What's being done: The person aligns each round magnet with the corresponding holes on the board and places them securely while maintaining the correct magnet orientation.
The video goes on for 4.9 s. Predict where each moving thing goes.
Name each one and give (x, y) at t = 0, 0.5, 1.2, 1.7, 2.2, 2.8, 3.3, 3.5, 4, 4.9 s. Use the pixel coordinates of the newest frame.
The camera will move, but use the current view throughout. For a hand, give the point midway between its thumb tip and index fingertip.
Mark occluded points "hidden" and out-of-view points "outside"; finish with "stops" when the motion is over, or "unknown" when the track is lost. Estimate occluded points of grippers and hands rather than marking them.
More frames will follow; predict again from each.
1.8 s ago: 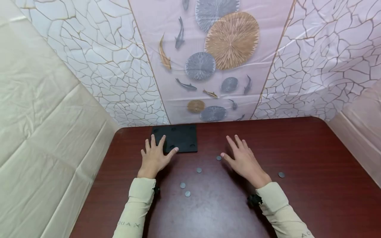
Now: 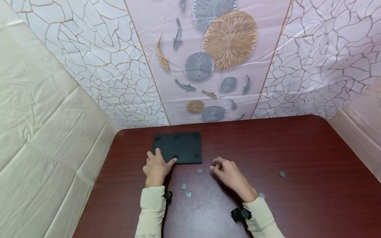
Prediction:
black board with round holes: (177, 148) (182, 150) (194, 153) (200, 154) stops
round gray magnet: (200, 171) (200, 171) (200, 171) (200, 171) (191, 173) (182, 172) (174, 172) (171, 172) (166, 167) (166, 166)
left hand: (171, 153) (178, 154) (189, 157) (195, 160) (190, 162) (181, 162) (177, 164) (175, 164) (171, 160) (178, 169)
right hand: (215, 164) (218, 164) (223, 162) (227, 161) stops

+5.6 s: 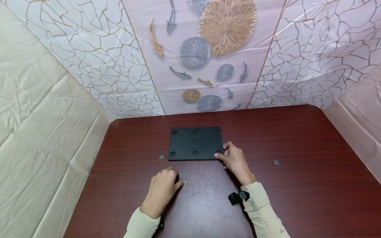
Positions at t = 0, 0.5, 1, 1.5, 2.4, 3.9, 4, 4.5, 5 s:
black board with round holes: (196, 143) (196, 143) (196, 143) (196, 143) (195, 144) (200, 164) (200, 165) (203, 169) (205, 171)
round gray magnet: (179, 175) (171, 174) (158, 174) hidden hidden hidden hidden hidden hidden
round gray magnet: (184, 183) (177, 188) (167, 184) stops
left hand: (185, 180) (178, 181) (167, 180) (167, 167) (185, 150) (182, 156) (182, 156) (183, 165) (184, 168)
right hand: (222, 152) (222, 152) (222, 152) (222, 152) (222, 153) (229, 173) (229, 175) (233, 169) (233, 160)

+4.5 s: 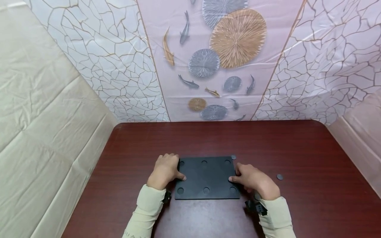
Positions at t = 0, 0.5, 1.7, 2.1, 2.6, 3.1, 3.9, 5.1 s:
left hand: (186, 171) (187, 175) (190, 174) (189, 167) (184, 158) (172, 157) (169, 162) (170, 164)
right hand: (236, 178) (236, 170) (235, 165) (235, 165) stops

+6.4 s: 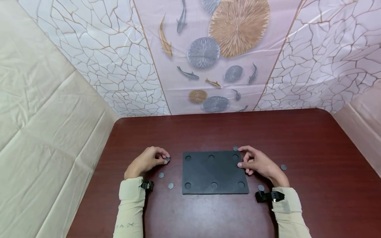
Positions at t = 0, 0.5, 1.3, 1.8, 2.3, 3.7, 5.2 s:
round gray magnet: (167, 159) (169, 158) (175, 159) (178, 158) (181, 159) (192, 165) (197, 166)
left hand: (172, 160) (173, 159) (179, 160) (182, 160) (186, 162) (197, 165) (202, 167)

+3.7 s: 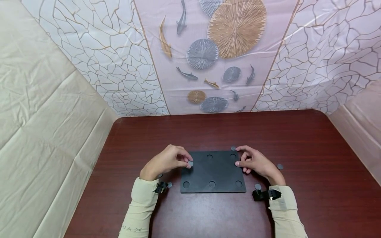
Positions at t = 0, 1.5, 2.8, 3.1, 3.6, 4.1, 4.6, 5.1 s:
round gray magnet: (190, 164) (196, 165) (203, 168) (205, 168) (209, 171) (214, 171) (222, 173) (232, 184)
left hand: (195, 164) (201, 166) (207, 169) (210, 169) (214, 170) (219, 170) (227, 173) (237, 183)

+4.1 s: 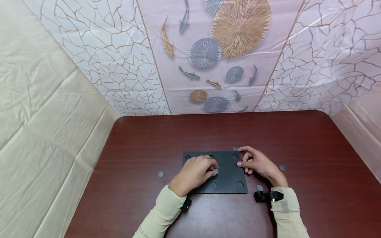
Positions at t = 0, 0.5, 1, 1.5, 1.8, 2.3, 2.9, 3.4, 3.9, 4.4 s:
round gray magnet: (215, 171) (224, 174) (233, 185) (239, 188) (239, 187) hidden hidden (240, 184) stops
left hand: (221, 171) (229, 174) (239, 184) (244, 186) (244, 185) (243, 183) (244, 185) (242, 183) (226, 169) (204, 161)

